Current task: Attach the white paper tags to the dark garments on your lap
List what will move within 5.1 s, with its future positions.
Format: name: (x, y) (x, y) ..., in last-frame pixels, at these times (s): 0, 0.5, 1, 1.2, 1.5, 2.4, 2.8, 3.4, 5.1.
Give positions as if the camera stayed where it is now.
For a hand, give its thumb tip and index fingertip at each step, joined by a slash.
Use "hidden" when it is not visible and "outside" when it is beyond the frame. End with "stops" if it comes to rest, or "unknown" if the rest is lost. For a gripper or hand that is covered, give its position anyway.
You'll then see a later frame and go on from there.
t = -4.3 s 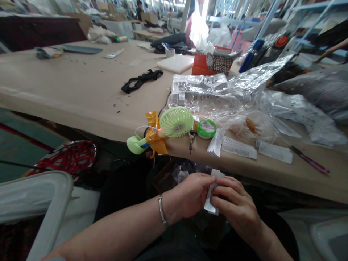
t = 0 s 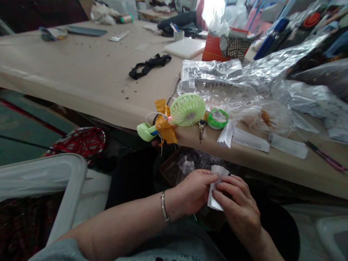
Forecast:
white paper tag bundle: (217, 187) (216, 187) (219, 200) (220, 206) (218, 206) (210, 196) (206, 192) (198, 154) hidden
left hand: (223, 177)/(222, 180) (227, 180)/(226, 182) (233, 192)/(234, 202) (235, 201)/(236, 212) (233, 201)/(233, 210) (226, 189)/(224, 197) (220, 182)/(221, 191) (198, 157)/(201, 161) (191, 157)/(195, 156)
right hand: (220, 194)/(212, 194) (217, 193)/(209, 194) (228, 197)/(219, 177) (233, 213)/(221, 191) (230, 202)/(220, 192) (220, 186)/(217, 171) (216, 174)/(217, 178) (201, 154)/(203, 158) (217, 140)/(214, 136)

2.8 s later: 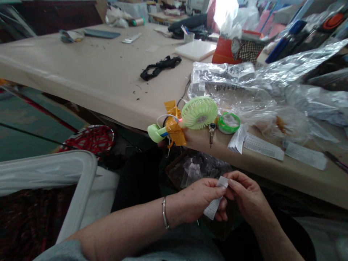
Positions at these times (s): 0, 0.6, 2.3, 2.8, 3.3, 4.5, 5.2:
white paper tag bundle: (216, 198) (208, 158) hidden hidden hidden hidden hidden
white paper tag: hidden hidden hidden hidden (238, 140) (241, 145) (245, 162)
left hand: (231, 189)/(232, 199) (208, 161)/(210, 166) (199, 160)/(204, 159) unknown
right hand: (227, 179)/(226, 184) (211, 158)/(212, 162) (230, 145)/(226, 141) (241, 130)/(238, 133) (242, 154)/(238, 145) (245, 161)/(240, 159) (246, 183)/(241, 179)

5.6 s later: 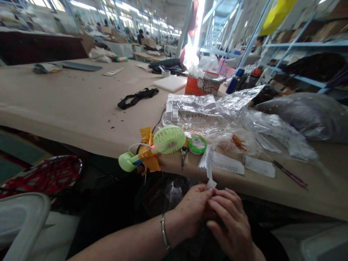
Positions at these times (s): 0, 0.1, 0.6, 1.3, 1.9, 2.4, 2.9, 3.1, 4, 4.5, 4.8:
white paper tag: (211, 186) (212, 193) (205, 211) (209, 215) (203, 216) (204, 217) (198, 215) (197, 215) (198, 232) (193, 232) (186, 226)
white paper tag: hidden hidden (221, 175) (208, 220) hidden hidden hidden hidden hidden hidden hidden
white paper tag: hidden hidden hidden hidden (252, 177) (205, 212) hidden hidden hidden hidden hidden
left hand: (219, 190)/(219, 195) (220, 197)/(221, 202) (213, 204)/(215, 209) (221, 205)/(220, 208) (211, 205)/(213, 210) (214, 206)/(215, 208) (207, 201)/(208, 206) (207, 202)/(207, 208) (210, 223)/(208, 239) (206, 224)/(201, 240) (199, 219)/(198, 224)
right hand: (215, 212)/(211, 200) (223, 194)/(222, 181) (228, 179)/(225, 175) (216, 222)/(209, 222) (254, 186)/(255, 177) (215, 218)/(208, 219) (205, 220)/(198, 221) (205, 223)/(199, 220) (206, 227)/(197, 210) (198, 223)/(195, 204) (194, 216)/(191, 198)

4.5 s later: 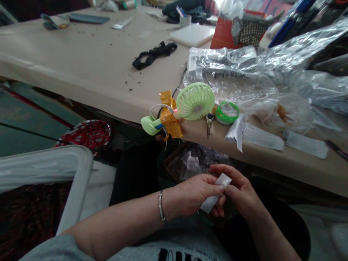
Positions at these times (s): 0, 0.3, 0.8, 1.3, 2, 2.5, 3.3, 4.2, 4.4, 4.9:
white paper tag: (215, 194) (208, 188) (199, 177) (204, 146) (206, 144) (206, 144) hidden hidden hidden hidden
white paper tag: hidden hidden hidden hidden hidden hidden (236, 144) (224, 172) (229, 174) (229, 176)
white paper tag: hidden hidden hidden hidden hidden hidden hidden (260, 147) (238, 170) hidden
left hand: (232, 190)/(225, 201) (224, 185)/(220, 189) (211, 168)/(208, 179) (202, 148)/(207, 153) (203, 141)/(207, 150) (203, 142)/(206, 151) (222, 158)/(224, 162) (231, 162)/(237, 169) (238, 166)/(244, 170) (245, 166)/(244, 173)
right hand: (221, 188)/(217, 171) (216, 181)/(214, 166) (206, 164)/(207, 168) (206, 147)/(206, 152) (208, 142)/(208, 146) (208, 145)/(207, 145) (236, 162)/(235, 162) (260, 156)/(254, 154) (244, 177)/(236, 176) (243, 182)/(237, 175)

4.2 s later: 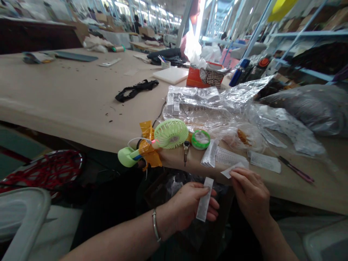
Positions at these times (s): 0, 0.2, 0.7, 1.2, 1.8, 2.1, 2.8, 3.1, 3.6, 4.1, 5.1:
white paper tag: (204, 199) (208, 202) (209, 204) (206, 207) (209, 208) (206, 209) (202, 208) (206, 223) (203, 222) (198, 216) (188, 204)
white paper tag: (232, 170) (215, 196) hidden hidden hidden hidden hidden hidden hidden hidden hidden
white paper tag: hidden hidden hidden hidden (267, 184) (206, 211) hidden hidden hidden hidden hidden
left hand: (210, 187)/(216, 195) (215, 192)/(221, 196) (220, 192)/(221, 198) (215, 194)/(216, 202) (218, 196)/(221, 205) (216, 199)/(215, 202) (210, 196)/(213, 202) (218, 211)/(219, 224) (217, 213)/(214, 225) (211, 207)/(209, 216) (197, 194)/(198, 206)
right hand: (233, 179)/(228, 177) (221, 203)/(214, 204) (221, 209)/(215, 202) (254, 178)/(257, 166) (263, 196)/(263, 193) (212, 218)/(204, 219) (214, 215)/(212, 206) (216, 218)/(205, 198) (210, 218)/(202, 200) (206, 205)/(202, 190) (194, 188)/(197, 194)

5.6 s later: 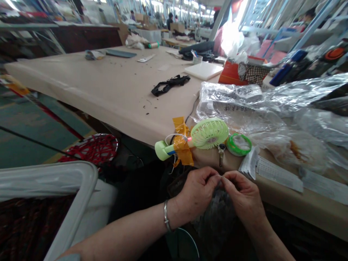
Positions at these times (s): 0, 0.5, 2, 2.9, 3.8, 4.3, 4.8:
white paper tag: hidden hidden (255, 167) (240, 207) (248, 212) (255, 222) (244, 221)
white paper tag: hidden hidden hidden (272, 179) (263, 208) (256, 223) hidden
left hand: (218, 177)/(222, 184) (218, 173)/(221, 181) (232, 200)/(236, 206) (247, 196)/(251, 204) (259, 201)/(266, 209) (273, 216)/(271, 218) (256, 209)/(257, 215)
right hand: (222, 179)/(222, 183) (223, 175)/(222, 178) (261, 185)/(259, 181) (272, 188)/(270, 183) (270, 219)/(262, 217) (264, 236)/(255, 233) (300, 200)/(310, 187)

